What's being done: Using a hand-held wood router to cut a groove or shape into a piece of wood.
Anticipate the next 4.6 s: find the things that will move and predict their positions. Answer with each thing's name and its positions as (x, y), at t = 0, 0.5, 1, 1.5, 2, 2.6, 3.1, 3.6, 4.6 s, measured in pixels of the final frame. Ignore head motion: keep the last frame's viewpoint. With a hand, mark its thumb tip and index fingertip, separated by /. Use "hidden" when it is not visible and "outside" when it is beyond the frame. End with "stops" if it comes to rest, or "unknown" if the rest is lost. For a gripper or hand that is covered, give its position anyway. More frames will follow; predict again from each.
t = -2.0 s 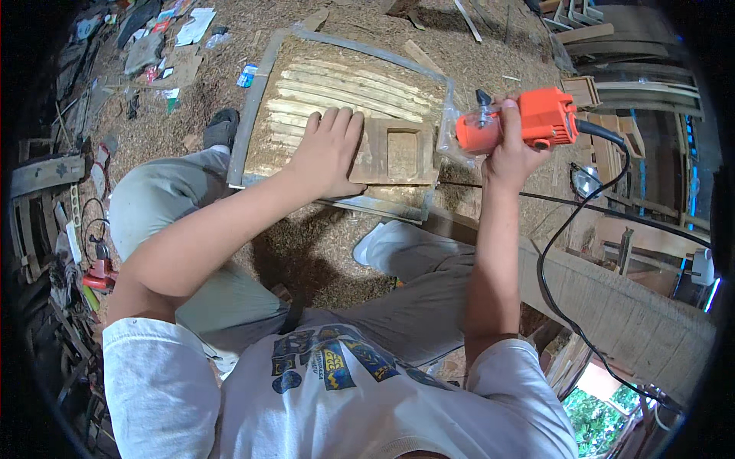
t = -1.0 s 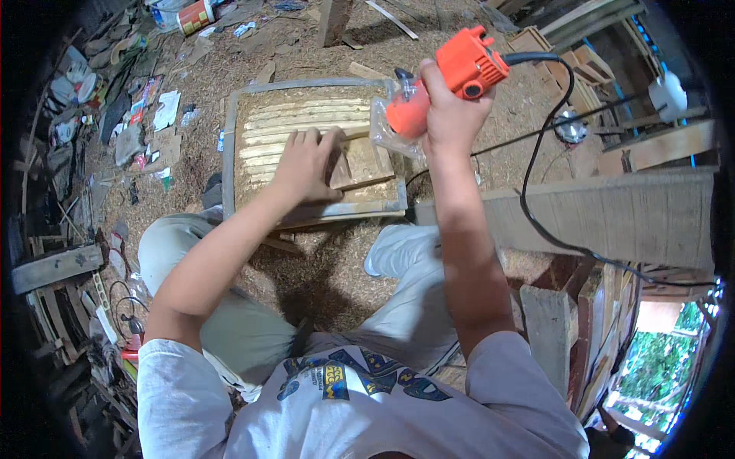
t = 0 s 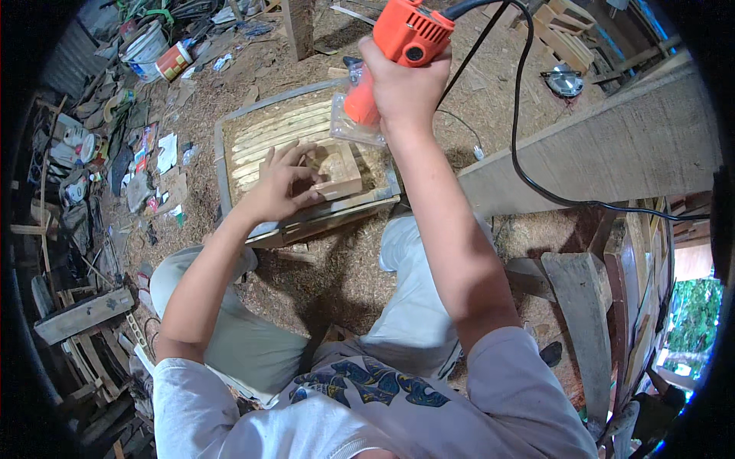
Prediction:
wooden block with routed recess: (322, 173) (317, 164) (318, 166) (319, 163) (319, 167) (318, 169) (311, 147) (322, 151) (333, 148)
left hand: (312, 197)/(313, 182) (313, 170)/(306, 155) (316, 181)/(302, 167) (315, 177)/(302, 164) (325, 196)/(310, 163) (322, 203)/(317, 149) (328, 180)/(317, 134) (357, 170)/(354, 141) (326, 187)/(307, 127)
right hand: (363, 44)/(413, 36) (360, 44)/(408, 36) (365, 43)/(411, 37) (365, 44)/(412, 37) (362, 44)/(406, 33) (359, 48)/(396, 33) (367, 67)/(402, 46) (377, 64)/(407, 46) (379, 60)/(410, 43)

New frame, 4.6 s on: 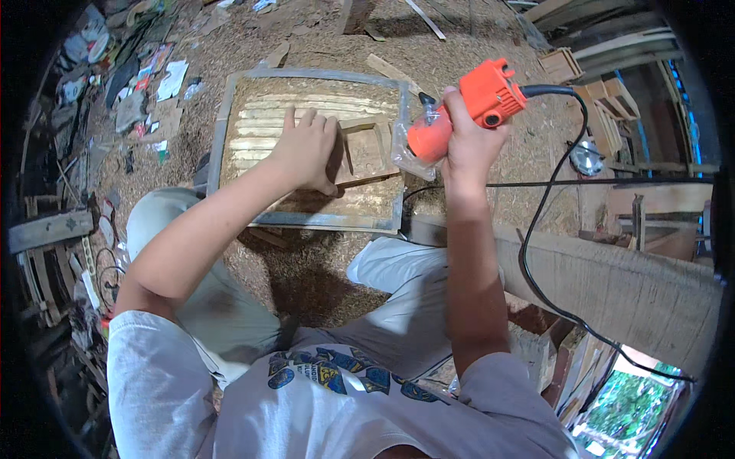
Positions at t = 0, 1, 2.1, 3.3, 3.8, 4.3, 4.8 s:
orange corded trim router: (464, 112) (445, 107) (412, 126) (392, 137) (391, 134) (429, 146) (397, 148)
left hand: (328, 193)/(331, 120) (324, 188)/(345, 120) (327, 202)/(320, 114) (329, 190)/(307, 135) (328, 192)/(309, 134) (323, 207)/(303, 119) (312, 205)/(312, 127)
right hand: (445, 91)/(483, 86) (409, 95)/(463, 80) (383, 121)/(424, 99) (367, 135)/(383, 118) (364, 133)/(387, 114) (395, 137)/(441, 114) (357, 154)/(399, 122)

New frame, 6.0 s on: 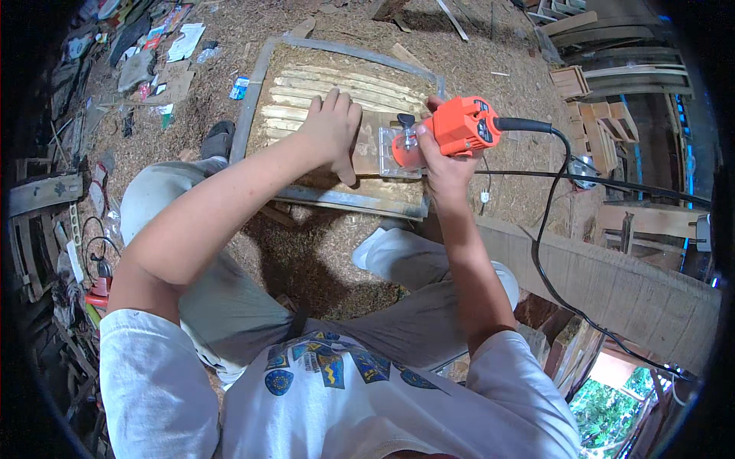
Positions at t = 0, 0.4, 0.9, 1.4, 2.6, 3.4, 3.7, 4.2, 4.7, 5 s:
orange corded trim router: (444, 133) (438, 138) (439, 140) (438, 147) (438, 152) (441, 152) stops
right hand: (419, 128)/(448, 106) (402, 140)/(426, 119) (405, 141)/(425, 121) (404, 146)/(424, 125) (402, 155)/(422, 130) (407, 153)/(424, 131) (407, 154)/(424, 132) (412, 153)/(430, 130) stops

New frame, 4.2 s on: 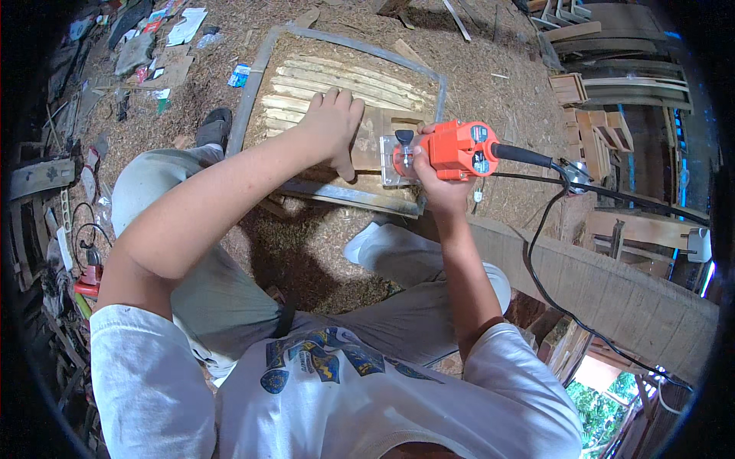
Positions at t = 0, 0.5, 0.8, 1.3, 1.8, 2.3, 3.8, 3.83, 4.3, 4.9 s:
orange corded trim router: (446, 153) (442, 152) (447, 153) (445, 152) (444, 153) (443, 153) (461, 148) (461, 147) (453, 147) (451, 148)
right hand: (413, 151)/(433, 129) (409, 151)/(428, 129) (413, 150)/(433, 129) (411, 151)/(432, 129) (410, 153)/(431, 130) (410, 152)/(432, 129) (441, 141)/(459, 125) (440, 140)/(458, 125) (432, 143)/(450, 121) (427, 142)/(446, 124)

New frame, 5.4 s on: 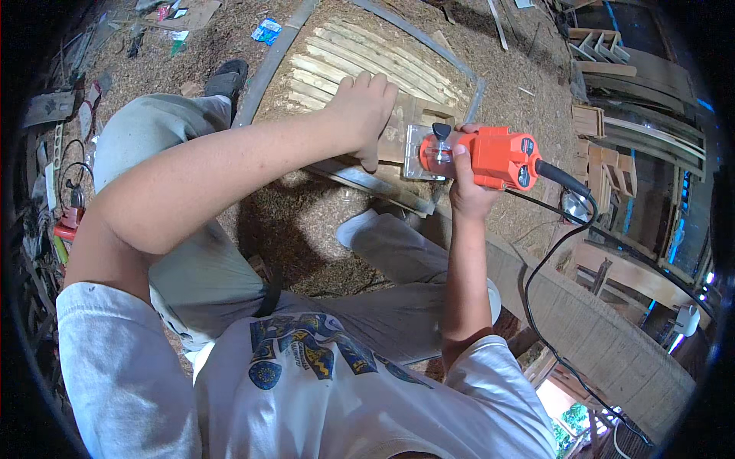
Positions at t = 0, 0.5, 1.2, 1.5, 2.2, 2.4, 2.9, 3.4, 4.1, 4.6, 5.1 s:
orange corded trim router: (478, 157) (480, 158) (478, 159) (477, 159) (475, 159) (477, 159) (477, 161) (479, 159) (502, 162) (486, 157) (529, 171)
left hand: (366, 160)/(383, 95) (364, 160)/(383, 95) (364, 158)/(383, 93) (364, 160)/(382, 94) (365, 158)/(381, 95) (364, 158)/(381, 94) (362, 159)/(382, 94) (365, 159)/(381, 94) (366, 161)/(382, 93) (363, 159)/(382, 93) (384, 171)/(441, 125)
right hand: (455, 148)/(478, 129) (459, 148)/(481, 131) (454, 148)/(477, 134) (452, 149)/(475, 133) (449, 148)/(472, 132) (452, 147)/(475, 132) (450, 151)/(473, 134) (452, 150)/(477, 133) (482, 146)/(507, 134) (469, 143)/(492, 132) (525, 154)/(542, 146)

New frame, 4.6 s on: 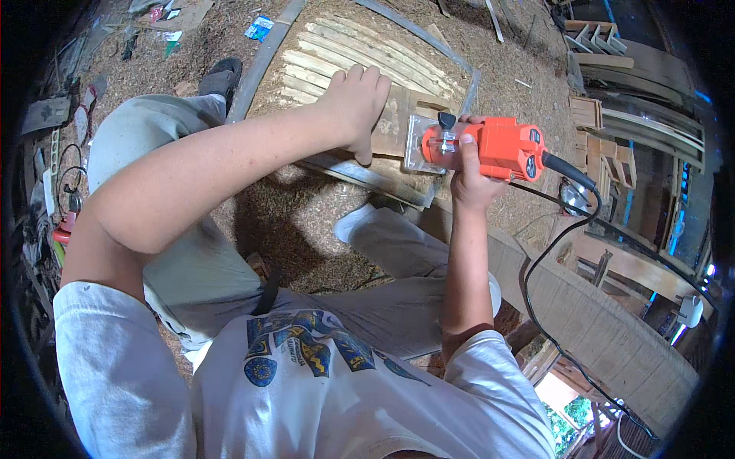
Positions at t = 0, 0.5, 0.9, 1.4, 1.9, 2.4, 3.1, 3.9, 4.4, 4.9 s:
orange corded trim router: (482, 148) (526, 161) (537, 170) (536, 169) (535, 169) (532, 164) (497, 151) (539, 165) (535, 161) (531, 166)
wooden block with routed recess: (396, 122) (401, 127) (402, 122) (402, 122) (398, 122) (398, 126) (399, 127) (385, 103) (380, 99) (382, 111)
left hand: (358, 153)/(375, 87) (380, 164)/(436, 116) (374, 166)/(416, 145) (380, 166)/(413, 144) (381, 156)/(405, 141) (383, 163)/(412, 145) (360, 163)/(392, 78) (339, 83)/(410, 61) (386, 68)/(397, 25) (362, 102)/(359, 59)
right hand: (464, 134)/(487, 122) (522, 143)/(539, 136) (529, 150)/(549, 147) (527, 149)/(548, 145) (527, 149)/(548, 145) (523, 145)/(545, 140) (475, 136)/(494, 126) (528, 148)/(547, 141) (517, 143)/(541, 137) (521, 149)/(544, 140)

